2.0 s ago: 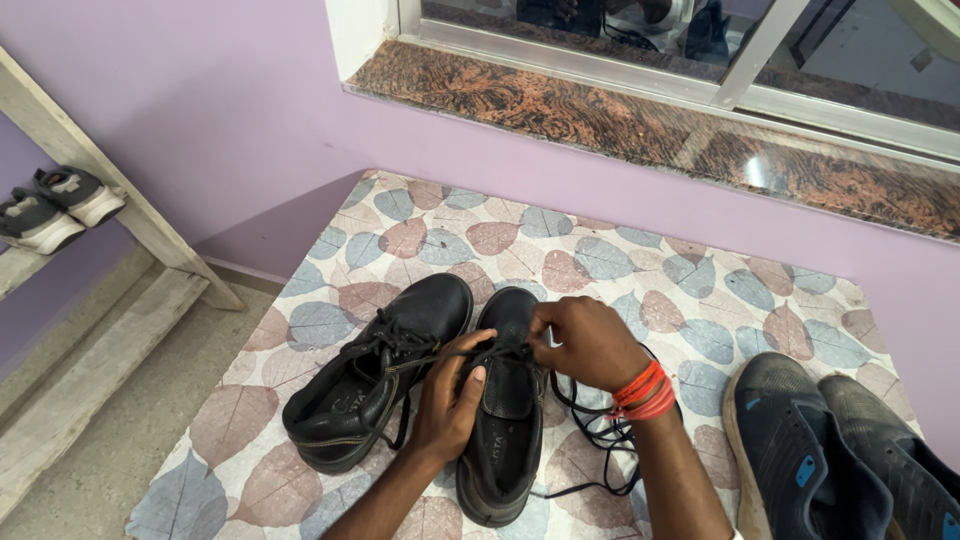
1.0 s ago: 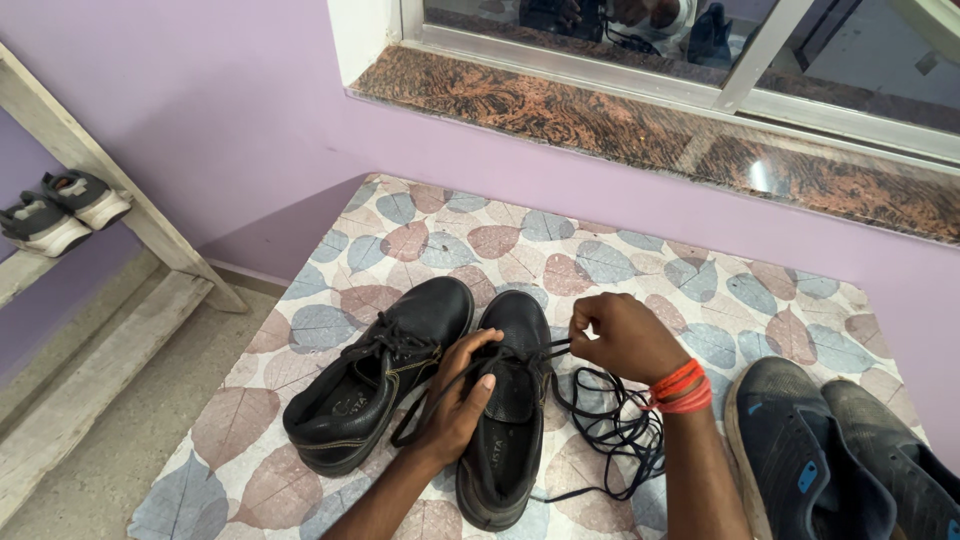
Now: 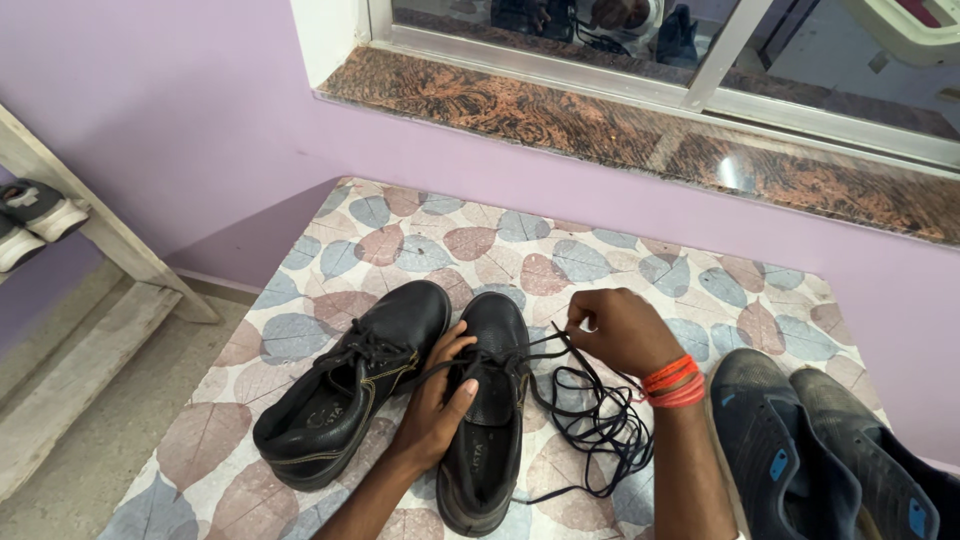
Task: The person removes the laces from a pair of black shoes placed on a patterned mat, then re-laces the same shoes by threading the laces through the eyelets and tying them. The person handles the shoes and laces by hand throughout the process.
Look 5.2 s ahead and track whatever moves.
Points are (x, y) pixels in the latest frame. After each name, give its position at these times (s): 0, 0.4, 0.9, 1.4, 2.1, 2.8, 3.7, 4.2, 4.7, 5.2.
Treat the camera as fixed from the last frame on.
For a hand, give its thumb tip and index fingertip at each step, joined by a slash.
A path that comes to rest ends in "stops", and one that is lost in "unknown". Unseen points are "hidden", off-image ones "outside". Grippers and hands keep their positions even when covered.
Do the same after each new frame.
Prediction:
black shoelace: (518, 357) (491, 357) (511, 356) (531, 352) (514, 359) (525, 344) (506, 361) (506, 361) (516, 368) (511, 360)
left hand: (475, 383)/(474, 341) (473, 383)/(474, 340) (474, 384)/(474, 341) (475, 385)/(474, 341) (474, 383)/(474, 339) (473, 381)/(472, 339) (472, 382)/(467, 330) (475, 386)/(477, 349) (498, 366)/(501, 357) (504, 362)/(498, 360)
right hand: (571, 334)/(575, 327) (508, 357)/(501, 354) (562, 340)/(562, 338) (628, 328)/(638, 330) (557, 338)/(546, 319) (577, 331)/(573, 328) (508, 393)/(549, 391) (533, 405)/(573, 404) (516, 401)/(555, 397) (538, 378)/(563, 399)

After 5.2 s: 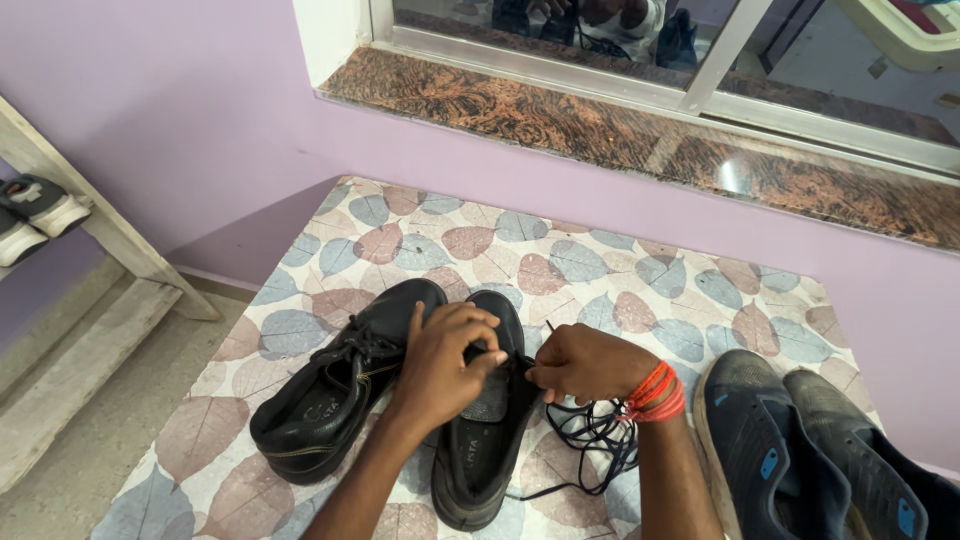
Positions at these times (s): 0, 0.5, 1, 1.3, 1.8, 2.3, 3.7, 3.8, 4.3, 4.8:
black shoelace: (502, 357) (482, 348) (520, 361) (519, 362) (460, 335) (509, 360) (510, 355) (504, 355) (409, 322) (496, 357)
left hand: (498, 360)/(491, 357) (485, 334)/(479, 321) (506, 372)/(505, 363) (506, 364)/(506, 358) (427, 303)/(425, 302) (504, 357)/(499, 341) (486, 347)/(491, 340) (476, 336)/(479, 333) (337, 281)/(338, 276) (462, 332)/(458, 308)
right hand: (530, 376)/(555, 397) (528, 375)/(548, 395) (529, 377)/(550, 397) (528, 376)/(549, 396) (528, 373)/(548, 394) (528, 374)/(547, 394) (530, 370)/(544, 371) (531, 369)/(543, 371) (531, 368)/(549, 367) (536, 365)/(532, 351)

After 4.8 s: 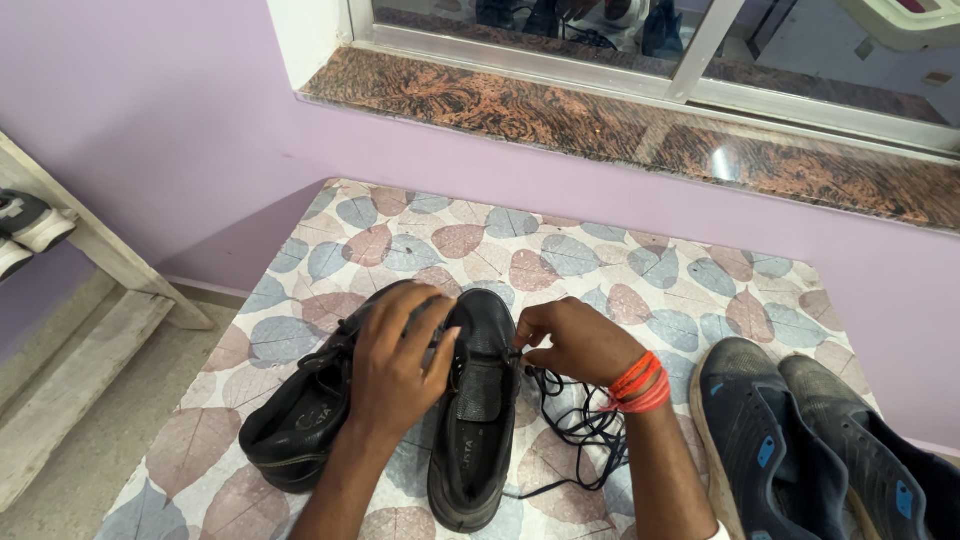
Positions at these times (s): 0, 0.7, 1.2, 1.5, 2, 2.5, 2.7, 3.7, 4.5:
black shoelace: (480, 355) (472, 331) (474, 328) (472, 323) (535, 343) (503, 350) (511, 352) (533, 349) (628, 316)
left hand: (450, 330)/(445, 307) (485, 402)/(442, 347) (469, 394)/(441, 336) (460, 391)/(440, 338) (452, 392)/(441, 344) (459, 395)/(446, 349) (453, 394)/(448, 362) (448, 397)/(463, 364) (445, 395)/(450, 361)
right hand: (527, 360)/(523, 346) (517, 364)/(511, 356) (515, 361)/(513, 363) (521, 363)/(524, 361) (616, 316)/(617, 317) (517, 372)/(516, 354) (534, 361)/(534, 359) (535, 357)/(542, 365) (709, 299)/(709, 301)

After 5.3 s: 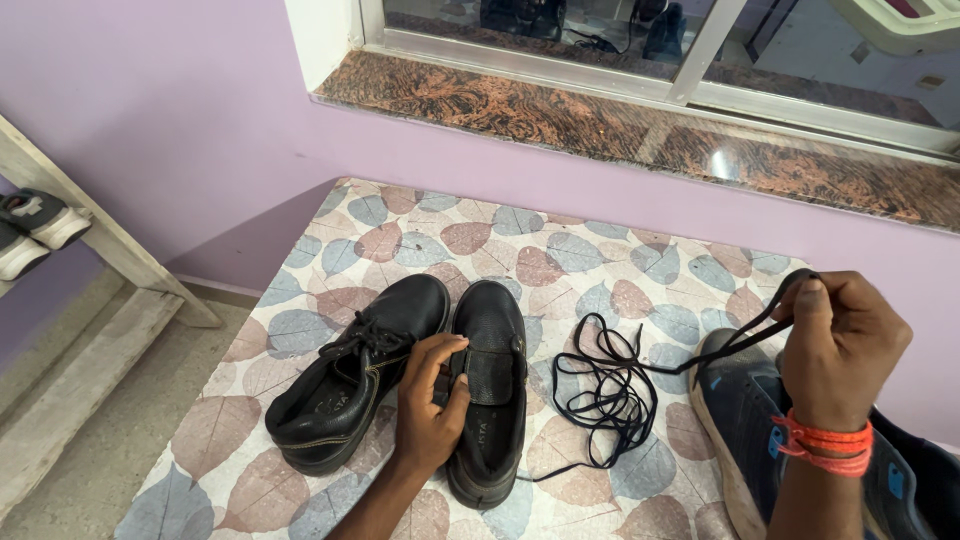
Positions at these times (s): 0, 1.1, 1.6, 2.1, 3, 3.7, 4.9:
black leather shoe: (486, 395) (493, 373) (497, 370) (504, 359) stops
black shoelace: (727, 345) (636, 368) stops
black shoelace: (367, 339) (367, 339) (367, 339) (367, 339) (359, 343) (379, 317) (327, 370)
left hand: (461, 380)/(465, 345) (397, 385)/(384, 357) (357, 428)/(329, 392) (365, 461)/(344, 437) (381, 398)/(356, 336) (374, 396)/(356, 340) (332, 374)/(336, 360)
right hand: (813, 282)/(786, 296) (449, 484)/(459, 449) (459, 452)/(468, 442) (470, 422)/(478, 409) (373, 354)/(368, 346) (460, 277)/(463, 270) (376, 373)/(372, 352)

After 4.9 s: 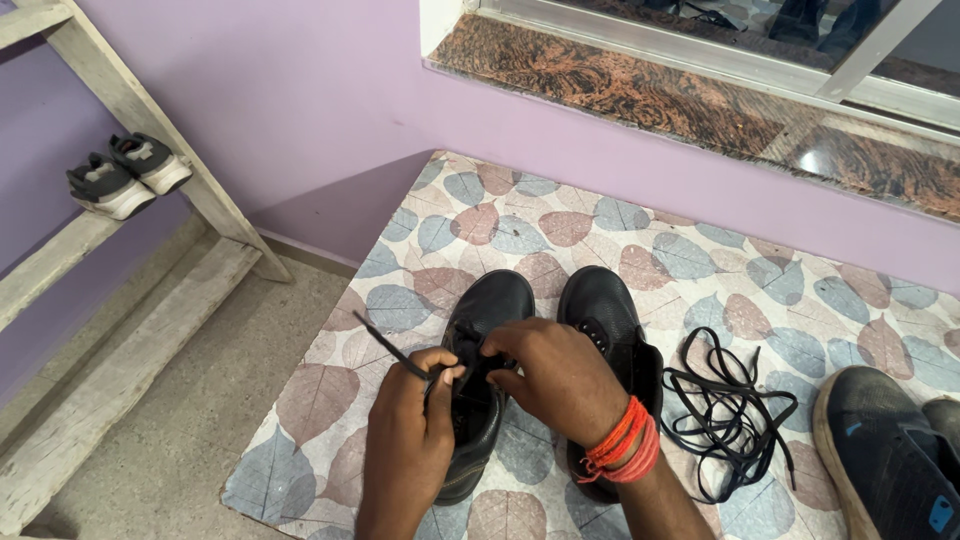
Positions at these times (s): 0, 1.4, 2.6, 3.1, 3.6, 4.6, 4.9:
black shoelace: (744, 397) (729, 406) (734, 386) (730, 390) outside (338, 361) (321, 346)
black shoelace: (442, 372) (463, 365) (451, 364) stops
left hand: (446, 376)/(449, 360) (499, 398)/(430, 316) (496, 406)/(463, 336) (498, 407)/(464, 337) (500, 410)/(464, 335) (311, 369)/(319, 344) (321, 367)/(316, 331)
right hand: (492, 381)/(488, 358) (729, 365)/(728, 345) (796, 371)/(773, 350) (761, 394)/(747, 384) outside (425, 417)/(420, 364) (486, 414)/(449, 365)

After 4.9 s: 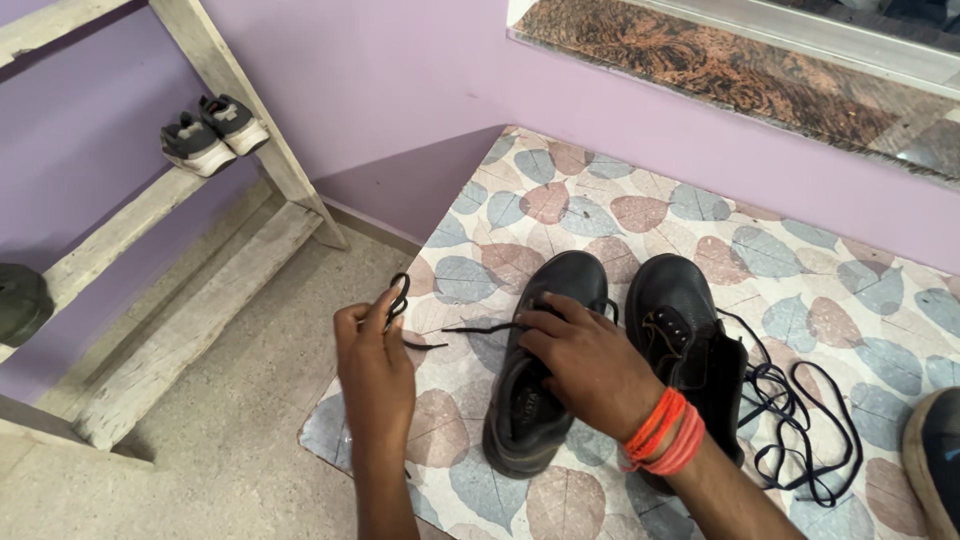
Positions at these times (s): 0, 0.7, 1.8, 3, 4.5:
black leather shoe: (543, 364) (553, 364) (566, 360) stops
black shoelace: (398, 305) (448, 319) (435, 333) stops
black shoelace: (507, 327) (507, 327) (558, 337) (547, 330) (541, 335)
left hand: (398, 324)/(395, 290) (424, 362)/(439, 328) (533, 349)/(533, 331) (560, 376)/(556, 348) (541, 359)/(538, 319)
right hand: (551, 387)/(518, 336) (566, 385)/(537, 335) (608, 361)/(606, 341) (581, 350)/(585, 344) (586, 367)/(581, 340)

